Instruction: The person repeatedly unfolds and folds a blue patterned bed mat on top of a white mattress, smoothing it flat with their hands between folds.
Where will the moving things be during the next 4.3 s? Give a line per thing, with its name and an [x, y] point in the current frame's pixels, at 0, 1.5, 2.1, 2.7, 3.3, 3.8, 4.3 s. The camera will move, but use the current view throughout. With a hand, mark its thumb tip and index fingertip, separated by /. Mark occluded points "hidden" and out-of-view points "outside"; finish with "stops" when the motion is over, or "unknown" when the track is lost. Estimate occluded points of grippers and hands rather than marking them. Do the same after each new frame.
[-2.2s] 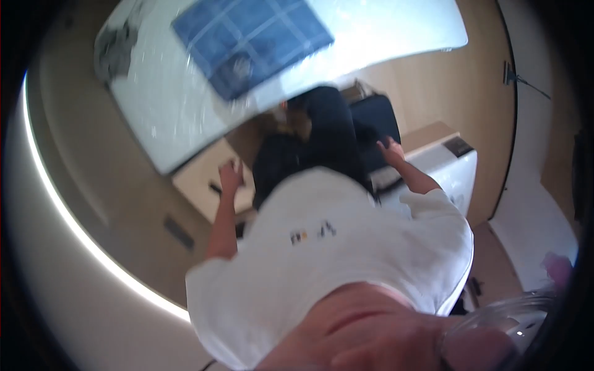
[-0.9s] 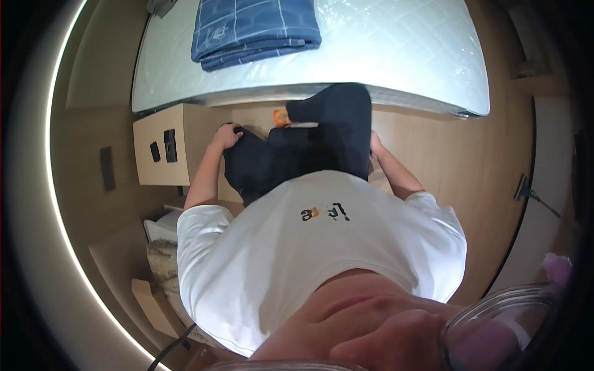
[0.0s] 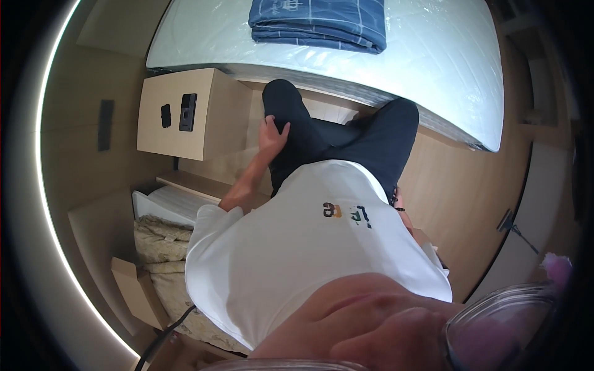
blue checked quilted bed mat: [318, 22] [318, 22] [318, 22] [318, 22] [318, 22] [319, 11] [338, 15]
black smartphone: [187, 112] [186, 114] [190, 111] [192, 110] [196, 99] [194, 109] [194, 109]
left hand: [287, 124]/[274, 117] [194, 114]/[177, 114] [200, 108]/[184, 104] [200, 107]/[183, 103] [209, 93]/[191, 90] [265, 13]/[261, 23] outside
right hand: [398, 184]/[387, 187] [408, 170]/[407, 177] [410, 172]/[408, 178] [409, 173]/[406, 176] [411, 168]/[409, 169] [340, 36]/[349, 22] outside

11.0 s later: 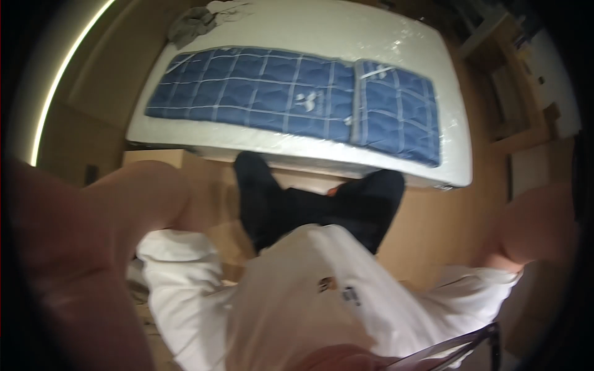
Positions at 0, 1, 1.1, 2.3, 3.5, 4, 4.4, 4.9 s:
blue checked quilted bed mat: [297, 97] [297, 97] [297, 97] [297, 97] [303, 96] [246, 63] [250, 68] outside
black padded metal-frame chair: [311, 202] [311, 202] [311, 202] [298, 215] [290, 193] stops
right hand: [539, 285]/[539, 265] [541, 261]/[555, 243] [532, 216]/[546, 201] [313, 198]/[319, 208] [475, 118]/[483, 126] [386, 126]/[405, 131] [343, 129]/[355, 117] [371, 84]/[379, 80]

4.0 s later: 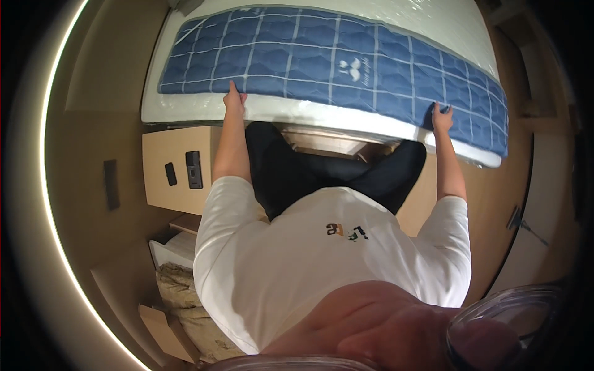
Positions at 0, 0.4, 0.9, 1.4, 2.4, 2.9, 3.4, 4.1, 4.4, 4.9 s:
blue checked quilted bed mat: [329, 63] [315, 66] [335, 66] [336, 66] [359, 118] [348, 93] outside [339, 55] [340, 48] [344, 32]
left hand: [229, 84]/[236, 91] [178, 84]/[177, 85] [320, 93]/[313, 75] [319, 79]/[307, 71] [184, 118]/[187, 109] [176, 99]/[183, 98] unknown
right hand: [429, 100]/[445, 105] [388, 102]/[399, 90] [418, 56]/[425, 53] [427, 70]/[425, 60] [485, 201]/[481, 192] [503, 168]/[501, 173] unknown

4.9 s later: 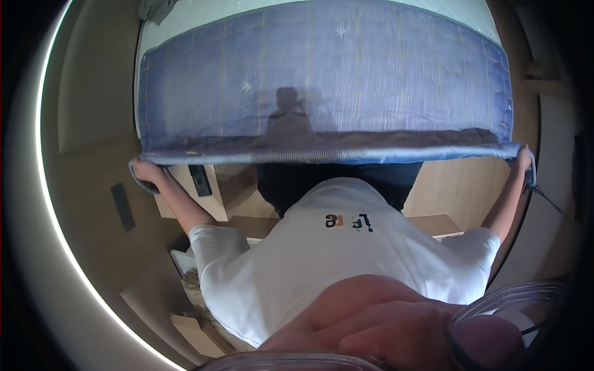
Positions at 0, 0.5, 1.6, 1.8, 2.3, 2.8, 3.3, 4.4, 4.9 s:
blue checked quilted bed mat: [329, 88] [337, 136] [268, 138] [266, 148] [340, 151] [388, 139] [382, 159] [333, 140] [331, 160]
left hand: [137, 156]/[141, 153] [203, 97]/[190, 100] [149, 164]/[152, 167] [137, 162]/[139, 160] [262, 181]/[254, 171] [295, 184]/[293, 161] [301, 185]/[299, 160] [286, 179]/[304, 166] [349, 181]/[367, 169]
right hand: [529, 141]/[524, 146] [492, 112]/[495, 110] [422, 193]/[430, 181] [424, 194]/[434, 184] [434, 205]/[443, 193] [517, 178]/[511, 174] [479, 177]/[491, 168] [474, 160]/[470, 156] [385, 196]/[419, 190]

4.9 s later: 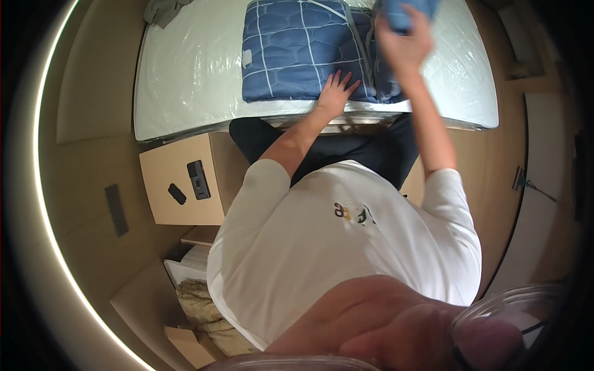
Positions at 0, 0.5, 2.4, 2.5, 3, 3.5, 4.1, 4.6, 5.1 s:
blue checked quilted bed mat: [329, 48] [302, 46] [302, 54] [306, 55] [313, 56] [370, 62] [312, 51] [322, 54] [391, 59]
left hand: [343, 96]/[357, 81] [255, 117]/[244, 108] [234, 90]/[232, 98] [235, 92]/[236, 99] [278, 97]/[275, 92] [341, 91]/[339, 72] [152, 80]/[138, 82] [207, 96]/[189, 103] [346, 86]/[338, 71]
right hand: [375, 20]/[394, 9] [295, 108]/[288, 93] [287, 105]/[273, 83] [283, 102]/[268, 82] [327, 25]/[332, 9] [451, 81]/[470, 99] [412, 87]/[419, 90] [417, 85]/[416, 95] [516, 83]/[508, 79]

